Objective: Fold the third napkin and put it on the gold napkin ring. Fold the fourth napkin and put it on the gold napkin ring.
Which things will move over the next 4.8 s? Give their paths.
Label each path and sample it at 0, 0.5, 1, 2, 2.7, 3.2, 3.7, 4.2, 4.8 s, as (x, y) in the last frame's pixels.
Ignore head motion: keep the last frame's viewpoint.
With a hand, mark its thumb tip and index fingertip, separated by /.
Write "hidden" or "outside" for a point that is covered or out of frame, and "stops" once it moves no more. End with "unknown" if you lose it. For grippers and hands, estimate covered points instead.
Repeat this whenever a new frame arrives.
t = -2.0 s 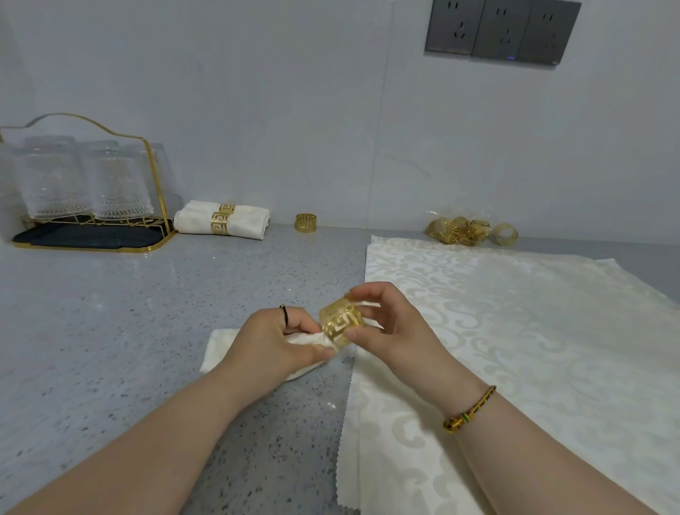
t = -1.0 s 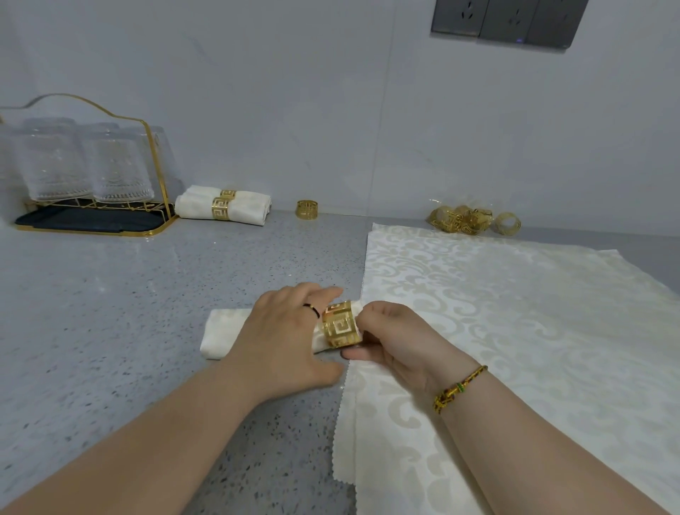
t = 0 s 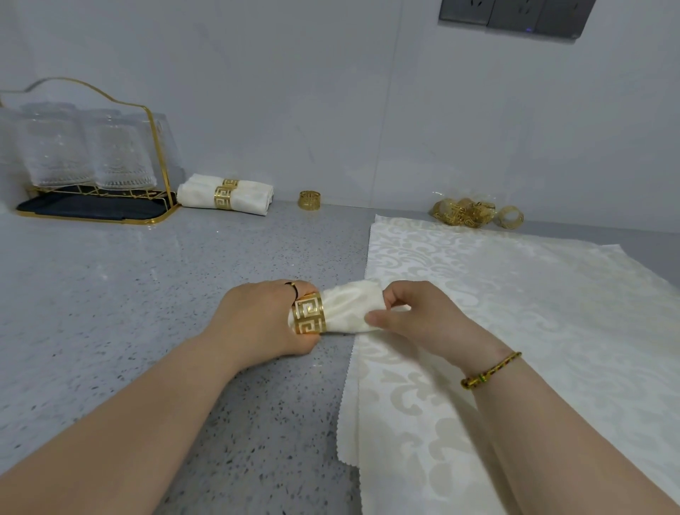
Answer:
rolled cream napkin: (327, 311) (337, 320) (314, 326) (286, 262) (200, 201) (199, 203) (214, 207) stops
gold Greek-key napkin ring: (309, 314) (319, 322) (329, 326) (300, 263) (210, 203) stops
left hand: (327, 321)/(328, 297) (340, 336)/(343, 296) (287, 349)/(300, 303) (173, 252)/(179, 255) (166, 254)/(182, 250) (165, 254)/(181, 247) (169, 259)/(182, 254) (265, 304)/(264, 293) outside
right hand: (361, 314)/(379, 314) (359, 328)/(347, 279) (325, 345)/(313, 285) (294, 271)/(300, 240) (215, 205)/(219, 192) (209, 213)/(214, 185) (267, 211)/(277, 194) (387, 364)/(394, 321) (405, 365)/(408, 334)

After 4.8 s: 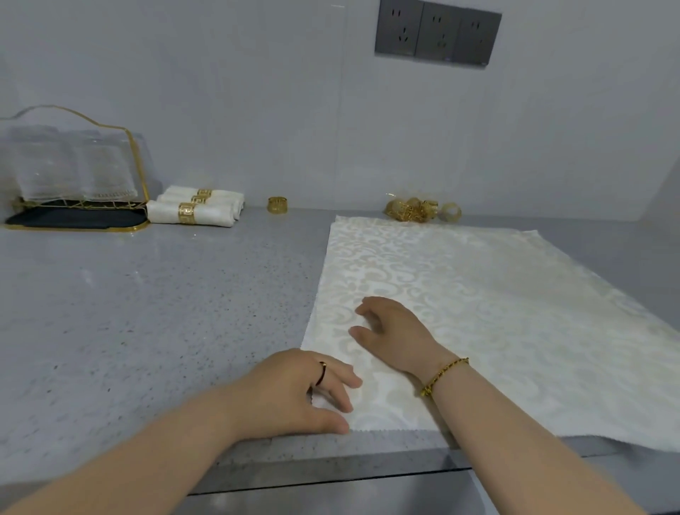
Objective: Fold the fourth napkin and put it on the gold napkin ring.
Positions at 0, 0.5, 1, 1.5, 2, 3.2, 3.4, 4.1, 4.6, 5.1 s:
cream damask napkin: (467, 297) (476, 302) (422, 307) (347, 323) (338, 314) (343, 306) (343, 304) (343, 307) (343, 307) (349, 304)
left hand: (357, 429)/(357, 428) (346, 361)/(342, 374) (244, 274)/(250, 283) (205, 329)/(199, 321) (203, 294)/(193, 302) (309, 329)/(312, 296) (314, 328)/(312, 297) (308, 326)/(311, 294) (310, 325)/(315, 293) (235, 285)/(231, 271)
right hand: (348, 321)/(352, 300) (358, 388)/(349, 355) (434, 353)/(454, 365) (484, 356)/(486, 363) (482, 292)/(479, 298) (474, 269)/(492, 282) (484, 264)/(482, 273) (501, 334)/(509, 335) (517, 280)/(522, 285) (503, 301)/(511, 310)

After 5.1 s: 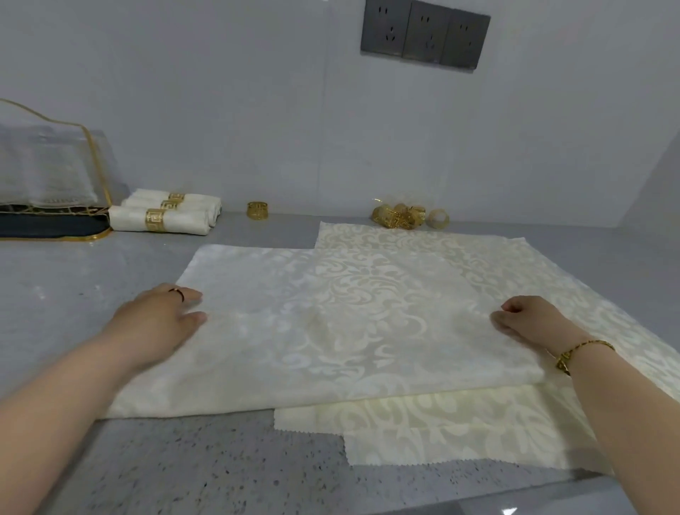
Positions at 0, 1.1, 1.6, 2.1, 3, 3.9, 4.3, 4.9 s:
cream damask napkin: (335, 324) (327, 312) (303, 310) (297, 304) (321, 343) (327, 345) (329, 347) (334, 347)
left hand: (207, 305)/(203, 287) (274, 356)/(288, 304) (275, 355)/(290, 298) (276, 355)/(291, 295) (197, 351)/(233, 317) (300, 305)/(294, 283) (254, 328)/(251, 295) (217, 329)/(218, 300)
right hand: (497, 317)/(506, 328) (482, 311)/(495, 321) (356, 251)/(358, 235) (342, 240)/(340, 238) (440, 394)/(432, 367) (316, 301)/(322, 300) (382, 324)/(403, 300) (304, 363)/(296, 327)

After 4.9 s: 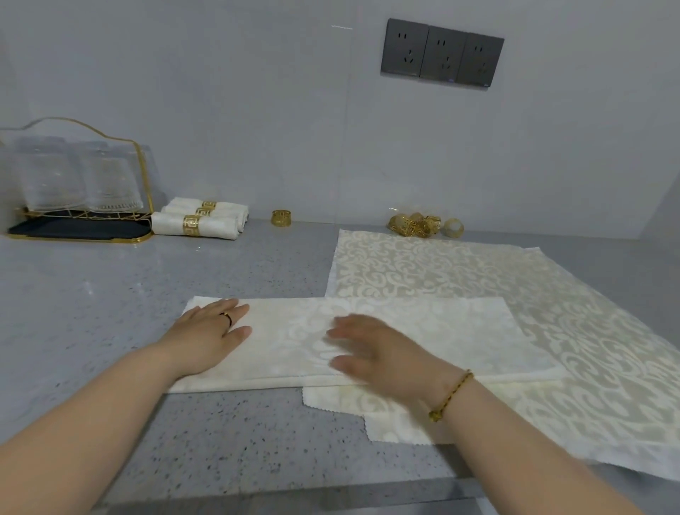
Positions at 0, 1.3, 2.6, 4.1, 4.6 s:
cream damask napkin: (356, 340) (331, 337) (385, 328) (389, 341) (350, 340)
left hand: (250, 321)/(250, 297) (168, 341)/(159, 298) (349, 324)/(348, 304) (292, 333)/(300, 339) (278, 326)/(281, 313)
right hand: (329, 353)/(321, 321) (295, 361)/(279, 342) (413, 287)/(433, 297) (466, 301)/(468, 312) (389, 313)/(420, 329)

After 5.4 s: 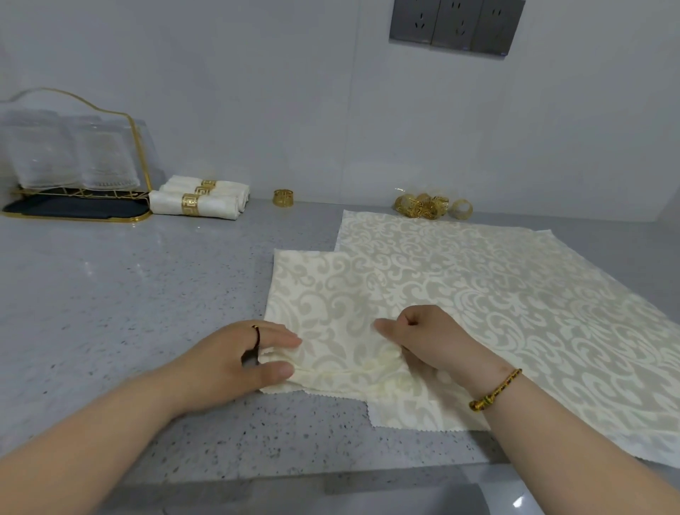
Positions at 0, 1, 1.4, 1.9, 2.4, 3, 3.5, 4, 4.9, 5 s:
cream damask napkin: (331, 319) (332, 320) (330, 325) (329, 333) (326, 326) (327, 323) (332, 312) (333, 308) (322, 296) (322, 297)
left hand: (286, 391)/(312, 350) (314, 324)/(301, 333) (294, 341)/(302, 286) (316, 278)/(303, 255) (298, 307)/(300, 283) (303, 374)/(300, 349) (287, 377)/(311, 347) (291, 356)/(284, 340) (275, 305)/(243, 326) (274, 307)/(243, 328)
right hand: (372, 316)/(408, 333) (365, 338)/(361, 285) (330, 283)/(347, 261) (332, 280)/(349, 258) (334, 275)/(342, 249) (364, 376)/(348, 348) (384, 326)/(370, 332) (379, 347)/(370, 344) (368, 301)/(363, 301) (368, 302)/(363, 304)

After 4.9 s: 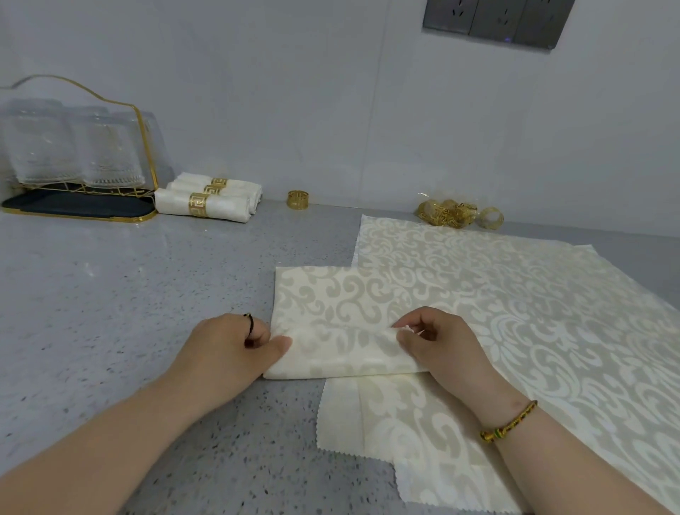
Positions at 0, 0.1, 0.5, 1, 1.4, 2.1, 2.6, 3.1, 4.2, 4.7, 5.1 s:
left hand: (286, 330)/(249, 357) (286, 332)/(249, 359) (294, 363)/(305, 340) (291, 401)/(287, 375) (292, 353)/(278, 353) (292, 299)/(284, 299) (293, 323)/(303, 308) (280, 303)/(283, 283) (310, 316)/(310, 295) (318, 341)/(326, 312) (309, 346)/(333, 307)
right hand: (394, 328)/(389, 330) (394, 330)/(389, 333) (400, 344)/(397, 339) (390, 363)/(379, 337) (401, 344)/(404, 355) (388, 317)/(387, 302) (395, 324)/(379, 319) (381, 310)/(392, 291) (374, 310)/(380, 303) (380, 348)/(377, 338) (379, 330)/(373, 320)

